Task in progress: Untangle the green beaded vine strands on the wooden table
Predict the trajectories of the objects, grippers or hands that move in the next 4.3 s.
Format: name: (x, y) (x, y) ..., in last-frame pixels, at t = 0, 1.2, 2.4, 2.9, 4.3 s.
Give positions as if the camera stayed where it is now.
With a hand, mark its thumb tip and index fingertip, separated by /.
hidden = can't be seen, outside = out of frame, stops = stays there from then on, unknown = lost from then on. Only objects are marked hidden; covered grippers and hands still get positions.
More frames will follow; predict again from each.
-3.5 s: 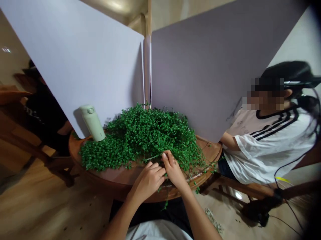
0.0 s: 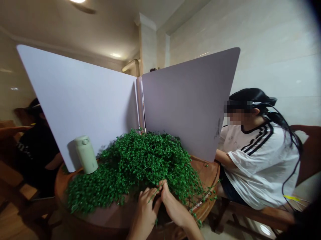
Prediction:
green beaded vine strand: (159, 190) (152, 190) (154, 202) (150, 198) (158, 204)
left hand: (158, 196)/(160, 190) (141, 186)/(141, 185) (151, 202)/(154, 210) (132, 192)/(136, 192) (143, 204)/(146, 210)
right hand: (162, 190)/(158, 180) (156, 194)/(160, 194) (153, 199)/(157, 206) (158, 189)/(160, 197) (165, 182)/(165, 189)

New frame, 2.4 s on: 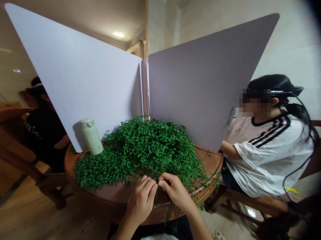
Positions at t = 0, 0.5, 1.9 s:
left hand: (155, 184)/(157, 191) (137, 174)/(140, 174) (147, 185)/(150, 190)
right hand: (157, 181)/(161, 188) (162, 172)/(164, 180) (170, 167)/(169, 173)

